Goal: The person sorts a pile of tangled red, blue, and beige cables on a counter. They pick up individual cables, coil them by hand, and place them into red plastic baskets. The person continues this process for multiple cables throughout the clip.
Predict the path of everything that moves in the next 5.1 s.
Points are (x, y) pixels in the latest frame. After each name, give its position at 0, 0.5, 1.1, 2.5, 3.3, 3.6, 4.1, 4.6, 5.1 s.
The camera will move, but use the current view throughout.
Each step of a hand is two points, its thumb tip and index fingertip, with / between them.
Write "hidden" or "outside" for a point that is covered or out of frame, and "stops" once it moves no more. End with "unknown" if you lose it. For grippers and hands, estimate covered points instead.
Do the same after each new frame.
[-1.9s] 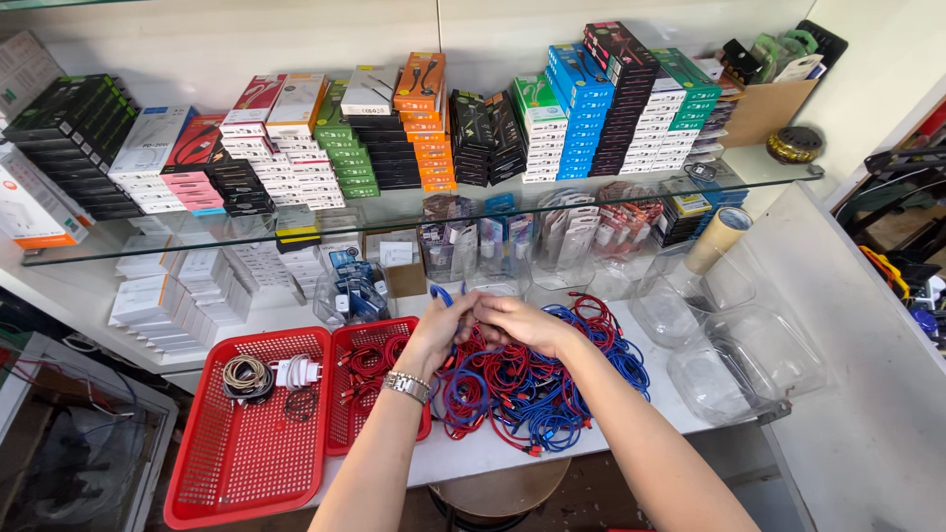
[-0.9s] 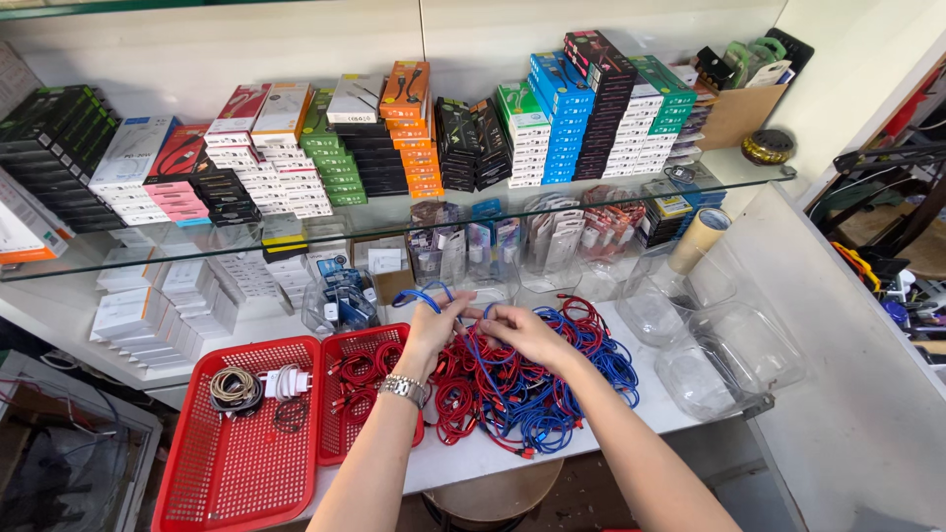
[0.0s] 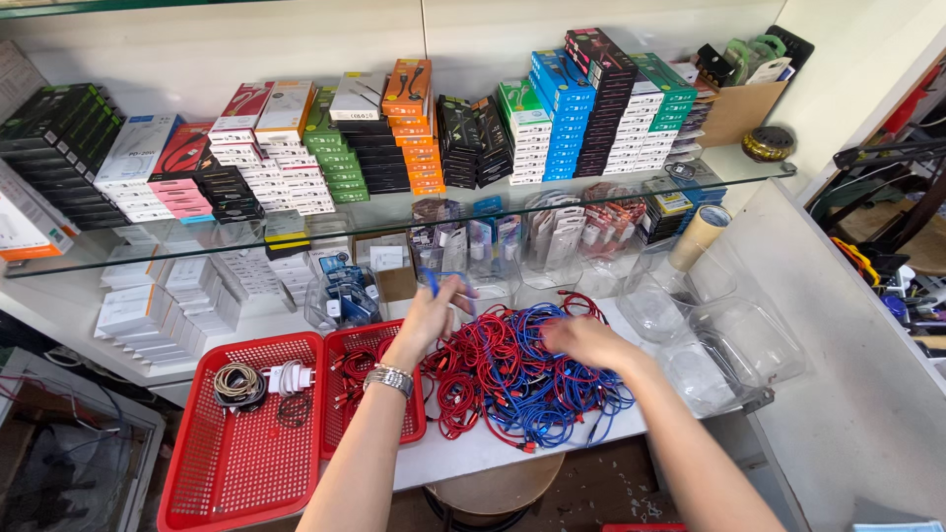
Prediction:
blue braided charging cable: (443, 285) (455, 283) (464, 297) (491, 308) (475, 291) (432, 272) (462, 363) (474, 311) (463, 296)
left hand: (454, 276)/(473, 297) (419, 277)/(436, 297) (450, 267)/(465, 269) (470, 283)/(482, 299) (447, 256)/(461, 264) (396, 247)/(413, 238) (488, 341)/(481, 366) (482, 314)/(479, 326) (465, 267)/(479, 271)
right hand: (543, 345)/(546, 341) (552, 313)/(541, 306) (492, 296)/(487, 303) (518, 304)/(513, 317) (516, 329)/(512, 342) (518, 351)/(500, 359) (570, 290)/(560, 298) (520, 341)/(511, 355) (490, 366)/(475, 381)

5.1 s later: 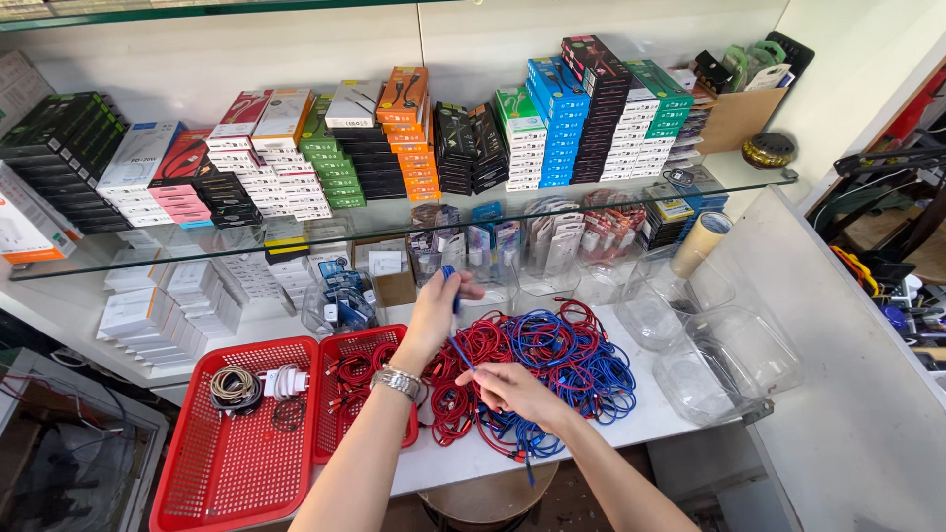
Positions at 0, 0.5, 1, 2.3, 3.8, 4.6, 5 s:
blue braided charging cable: (452, 303) (467, 314) (464, 346) (475, 330) (292, 401) (248, 425) (239, 441)
left hand: (454, 274)/(469, 278) (452, 286)/(465, 303) (471, 318)/(478, 339) (478, 333)/(477, 330) (276, 416)/(276, 410) (247, 440)/(241, 429) (278, 371)/(285, 366)
right hand: (478, 373)/(464, 387) (496, 342)/(487, 346) (482, 336)/(477, 321) (490, 321)/(494, 314) (310, 393)/(311, 398) (266, 422)/(278, 410) (304, 362)/(301, 361)

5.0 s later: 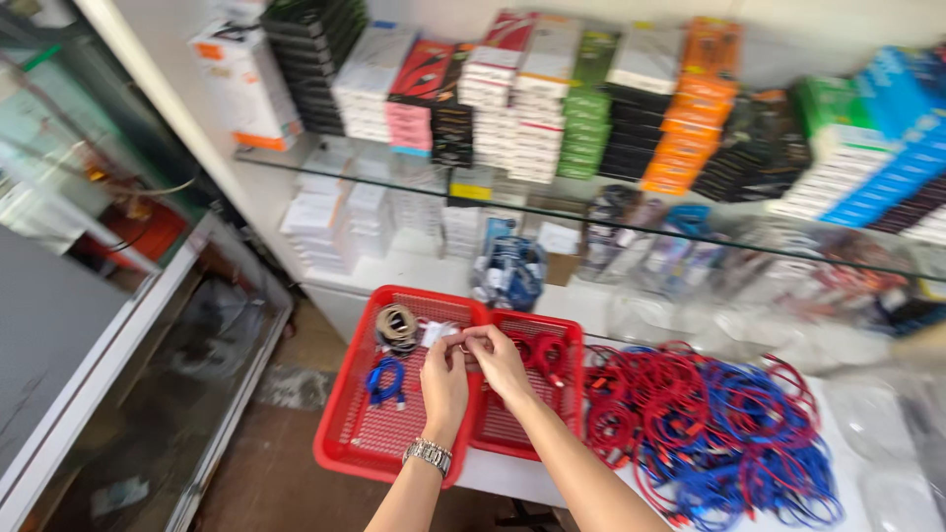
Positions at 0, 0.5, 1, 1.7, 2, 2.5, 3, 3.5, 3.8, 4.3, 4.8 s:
blue braided charging cable: hidden hidden (743, 403) (750, 355) (803, 381) (729, 370) (852, 396) (814, 397) (805, 394) (858, 407) (738, 359)
left hand: (455, 347)/(460, 342) (653, 359)/(659, 354) (700, 376)/(705, 373) (710, 366)/(704, 358) (609, 370)/(601, 355) (623, 353)/(640, 345) (752, 378)/(734, 330) (661, 390)/(645, 424) (709, 405)/(710, 443) (721, 388)/(705, 360) (724, 322)/(738, 334)
right hand: (471, 339)/(466, 334) (663, 359)/(652, 352) (730, 440)/(736, 429) (845, 387)/(831, 382) (847, 379)/(832, 375) (853, 380)/(838, 378) (900, 407)/(852, 379) (916, 370)/(876, 354) (936, 354)/(895, 334) (927, 331)/(903, 313) (803, 361)/(764, 362)

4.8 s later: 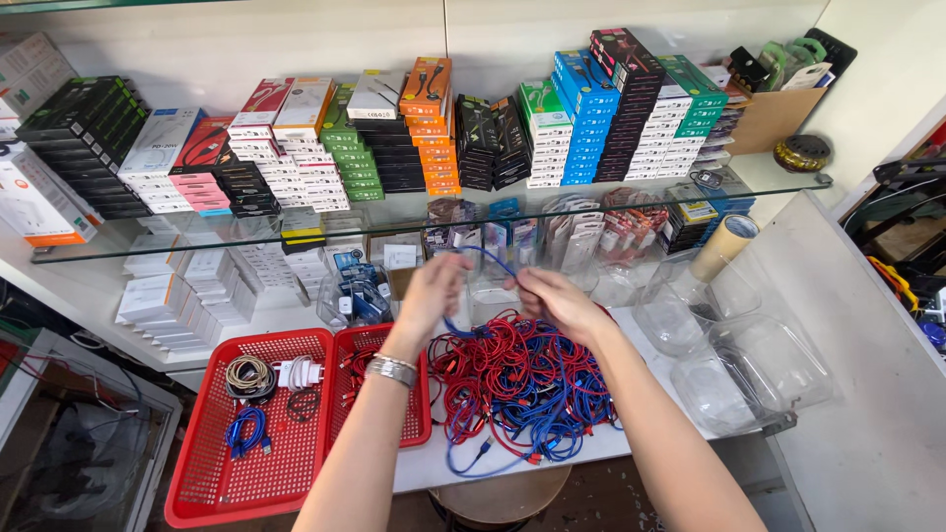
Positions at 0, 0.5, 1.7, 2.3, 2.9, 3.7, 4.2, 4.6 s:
blue braided charging cable: (480, 288) (437, 307) (525, 281) (477, 290) (481, 274) (537, 319) (555, 336) (463, 300)
left hand: (457, 263)/(472, 270) (419, 271)/(436, 272) (495, 302)/(501, 321) (476, 261)/(479, 263) (461, 233)/(471, 230) (530, 305)/(531, 317) (570, 357)/(560, 361) (480, 301)/(486, 314)
right hand: (521, 274)/(506, 286) (589, 367)/(576, 347) (550, 266)/(542, 280) (503, 332)/(483, 340) (503, 371)/(493, 389) (620, 389)/(605, 400) (583, 290)/(574, 297) (517, 328)/(513, 326)

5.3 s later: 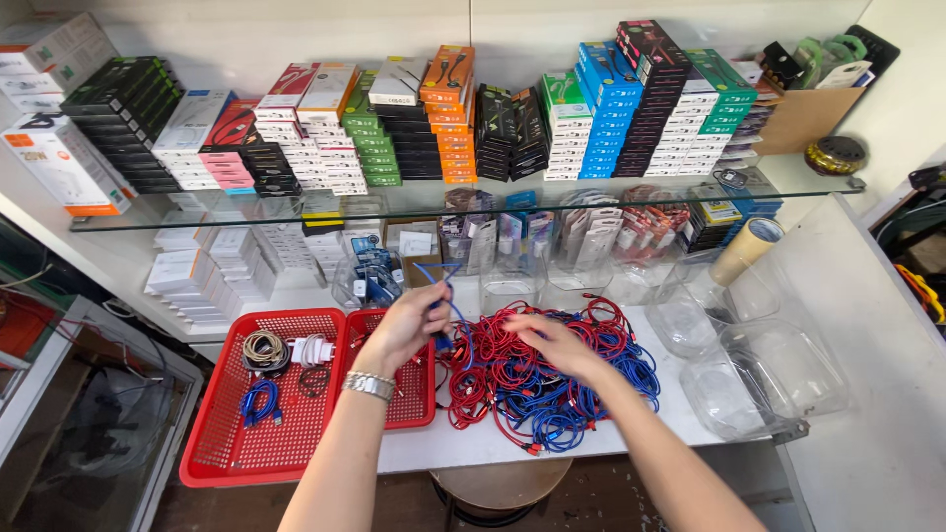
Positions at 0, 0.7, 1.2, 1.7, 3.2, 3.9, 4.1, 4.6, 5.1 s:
blue braided charging cable: (443, 307) (453, 301) (468, 330) (470, 306) (440, 291) (437, 303) (434, 326) (457, 331) (464, 327)
left hand: (438, 285)/(444, 301) (458, 285)/(471, 300) (473, 308)/(475, 330) (450, 272)/(456, 287) (466, 293)/(454, 290) (426, 277)/(439, 283) (450, 316)/(440, 332) (441, 302)/(446, 316) (461, 323)/(461, 326)
right hand: (519, 335)/(507, 329) (553, 410)/(543, 400) (576, 291)/(576, 269) (480, 337)/(470, 319) (485, 344)/(477, 343) (440, 384)/(433, 393) (460, 351)/(455, 346) (482, 331)/(470, 330) (494, 329)/(486, 326)

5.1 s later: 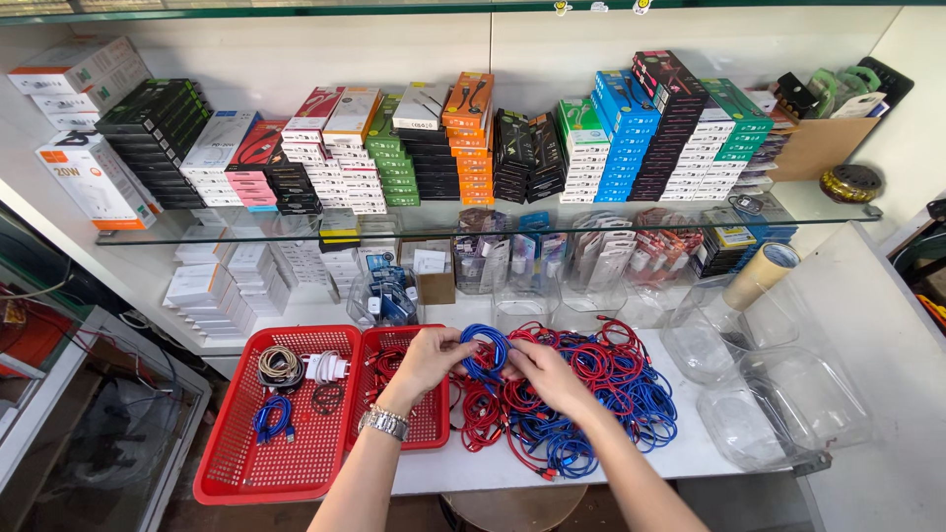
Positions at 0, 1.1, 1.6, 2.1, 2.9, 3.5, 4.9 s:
blue braided charging cable: (482, 350) (472, 347) (394, 355) (312, 391) (282, 399) (267, 412) (267, 412)
left hand: (478, 346)/(477, 349) (465, 344)/(463, 332) (382, 346)/(400, 351) (299, 389)/(315, 388) (276, 421)/(260, 400) (307, 372)/(309, 363) (531, 345)/(530, 339)
right hand: (510, 352)/(501, 349) (486, 350)/(478, 322) (402, 358)/(388, 332) (332, 373)/(325, 359) (298, 393)/(301, 394) (320, 366)/(323, 360) (564, 375)/(562, 361)

